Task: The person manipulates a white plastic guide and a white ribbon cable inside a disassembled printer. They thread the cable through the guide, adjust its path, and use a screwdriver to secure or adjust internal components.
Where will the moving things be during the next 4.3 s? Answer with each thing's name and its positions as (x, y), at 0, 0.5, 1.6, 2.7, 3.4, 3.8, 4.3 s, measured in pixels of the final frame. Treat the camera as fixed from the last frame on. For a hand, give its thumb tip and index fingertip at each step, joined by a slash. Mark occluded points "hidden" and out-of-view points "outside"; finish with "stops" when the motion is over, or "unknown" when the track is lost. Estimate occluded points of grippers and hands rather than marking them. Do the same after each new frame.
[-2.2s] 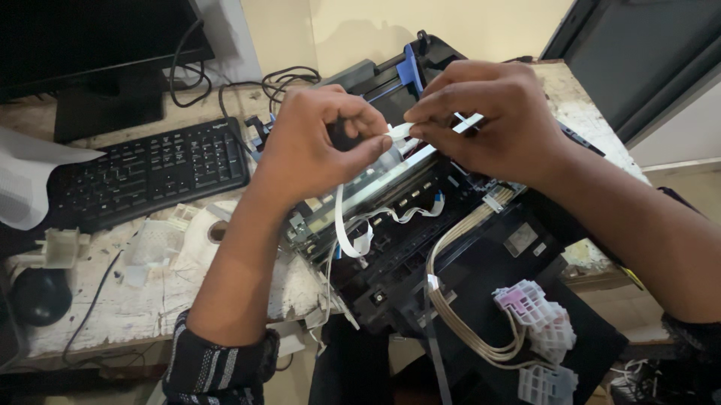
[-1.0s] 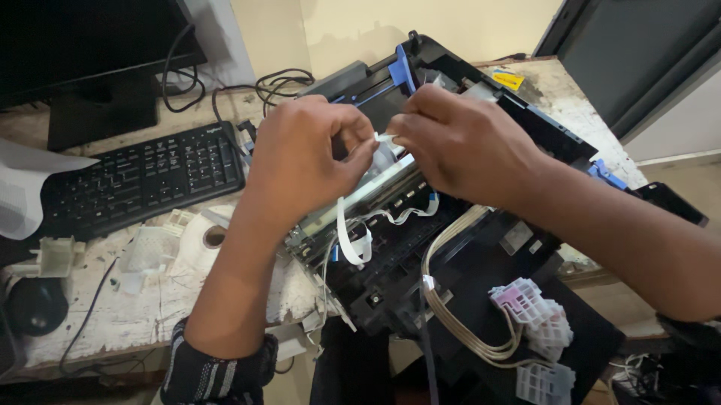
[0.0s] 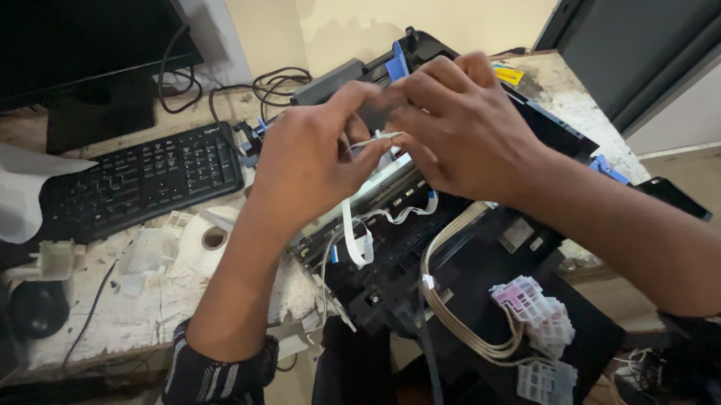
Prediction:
white ribbon cable: (348, 223) (332, 227) (366, 202) (366, 210) (362, 209) (354, 141) (357, 129)
white plastic guide: (386, 137) (395, 142) (406, 135) (399, 131) (401, 125) (399, 117) (394, 114)
left hand: (388, 147)/(378, 103) (384, 146)/(376, 133) (379, 134)/(388, 123) (388, 144)/(389, 138) (386, 148)/(390, 116) (387, 141)/(384, 111) (386, 136)/(383, 107)
right hand: (406, 139)/(397, 121) (411, 151)/(394, 133) (415, 137)/(419, 126) (414, 140)/(415, 139) (413, 139)/(417, 135) (415, 130)/(419, 126) (410, 130)/(405, 125)

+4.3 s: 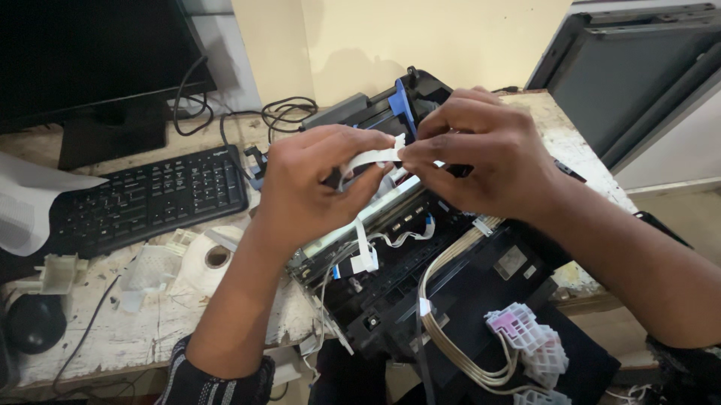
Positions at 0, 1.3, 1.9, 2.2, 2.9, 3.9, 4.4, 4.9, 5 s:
white ribbon cable: (363, 160) (361, 161) (358, 164) (358, 163) (339, 226) (324, 227) (321, 229) (350, 146) (351, 148)
white plastic guide: (398, 147) (392, 150) (393, 152) (391, 153) (389, 156) (388, 165) (387, 162) (391, 156) (392, 156)
right hand: (412, 163)/(407, 158) (409, 167)/(406, 161) (414, 166)/(404, 159) (412, 175)/(401, 161) (416, 164)/(401, 165) (402, 168)/(398, 161) (396, 189)/(393, 180) (412, 170)/(400, 167) (413, 167)/(399, 164)

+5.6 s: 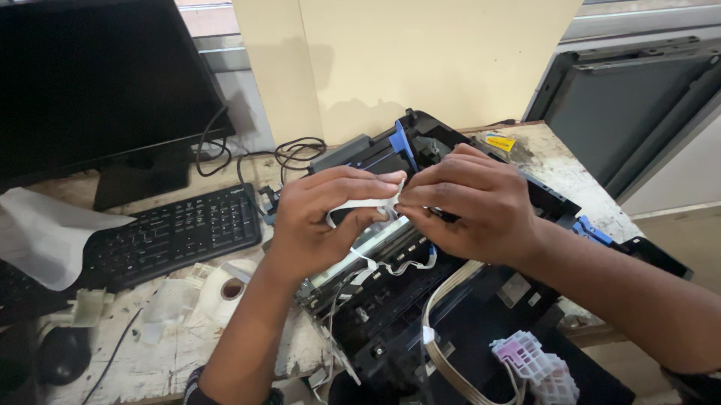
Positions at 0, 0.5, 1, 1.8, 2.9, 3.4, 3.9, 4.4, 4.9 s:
white ribbon cable: (354, 205) (356, 208) (348, 204) (353, 194) (357, 219) (355, 221) (361, 197) (373, 137) (356, 193)
white plastic guide: (394, 199) (393, 208) (392, 199) (389, 219) (384, 245) (385, 239) (399, 179) (396, 182) (391, 187)
left hand: (386, 211)/(392, 187) (391, 215)/(393, 194) (387, 216)/(381, 189) (382, 211)/(387, 197) (386, 239)/(397, 177) (376, 246)/(386, 160) (388, 214)/(364, 159) (386, 192)/(373, 183) (378, 189)/(378, 182)
right hand: (404, 207)/(406, 199) (407, 207)/(405, 195) (404, 208)/(406, 197) (404, 250)/(401, 225) (404, 237)/(400, 230) (396, 239)/(381, 221) (414, 168)/(418, 166) (412, 173)/(421, 170) (400, 193)/(404, 173)

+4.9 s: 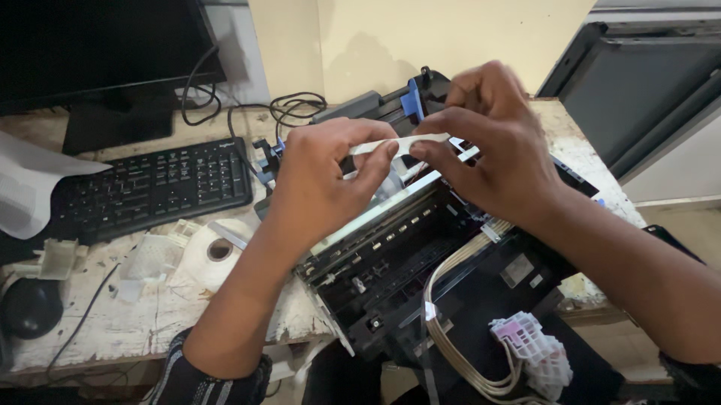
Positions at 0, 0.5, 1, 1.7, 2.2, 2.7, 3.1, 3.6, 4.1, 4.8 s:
white ribbon cable: (367, 147) (371, 144) (437, 138) (432, 155) (414, 144) (444, 158) (448, 161) (450, 161) (454, 160) (405, 152)
left hand: (393, 145)/(395, 136) (398, 141)/(395, 127) (392, 142)/(389, 130) (393, 151)/(369, 162) (392, 144)/(371, 166) (393, 151)/(374, 166) (396, 149)/(377, 162) (395, 153)/(385, 158) (400, 156)/(384, 164) (401, 166)/(390, 168)
right hand: (417, 151)/(423, 129) (423, 144)/(412, 118) (417, 142)/(412, 128) (419, 160)/(403, 136) (421, 157)/(408, 137) (416, 155)/(413, 135) (419, 156)/(417, 135) (421, 153)/(425, 141) (425, 151)/(426, 143) (428, 161)/(433, 162)

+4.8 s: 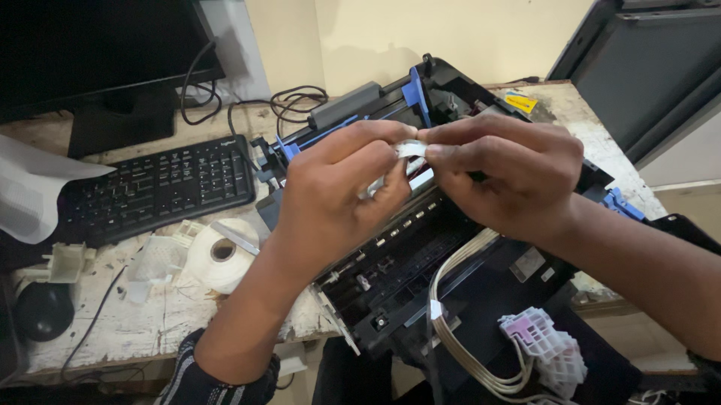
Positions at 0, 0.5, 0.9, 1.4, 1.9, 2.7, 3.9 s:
white ribbon cable: (408, 147) (422, 140) (408, 158) (422, 157) (465, 142) (443, 135) (447, 174)
white plastic guide: (413, 152) (409, 147) (421, 152) (419, 160) (414, 140) (398, 131) (420, 162)
left hand: (403, 163)/(392, 164) (394, 142)/(399, 135) (413, 165)/(406, 137) (412, 164)/(406, 150) (404, 144)/(416, 116) (391, 138)/(401, 108) (412, 170)/(429, 139)
right hand: (432, 156)/(438, 157) (442, 143)/(442, 139) (433, 144)/(442, 154) (434, 156)/(447, 164) (437, 142)/(447, 128) (427, 137)/(420, 122) (430, 156)/(417, 140)

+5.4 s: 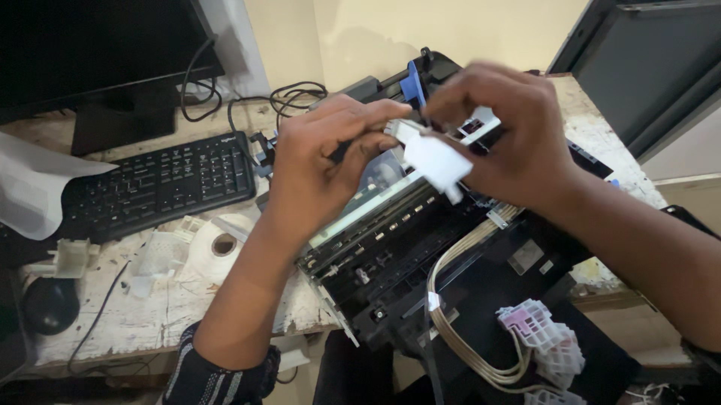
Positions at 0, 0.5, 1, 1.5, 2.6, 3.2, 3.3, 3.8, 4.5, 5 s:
white ribbon cable: (428, 152) (434, 181) (384, 136) (436, 120) (461, 127) (462, 121) (460, 116) (459, 117) (447, 127) (434, 128)
white plastic guide: (400, 129) (414, 159) (403, 122) (404, 119) (406, 126) (407, 129) (409, 128) (409, 123) (403, 129) (399, 131)
left hand: (388, 133)/(402, 105) (404, 165)/(413, 136) (384, 126)/(395, 98) (377, 125)/(390, 98) (389, 145)/(395, 119) (385, 149)/(401, 118) (384, 142)/(406, 117) (388, 135)/(388, 138) (409, 143)/(376, 140) (403, 143)/(373, 144)
right hand: (424, 134)/(434, 119) (417, 147)/(412, 143) (424, 133)/(427, 105) (428, 125)/(434, 124) (426, 126)/(433, 115) (423, 130)/(422, 119) (427, 128)/(427, 119) (421, 118)/(433, 114) (418, 137)/(415, 105) (409, 150)/(409, 111)

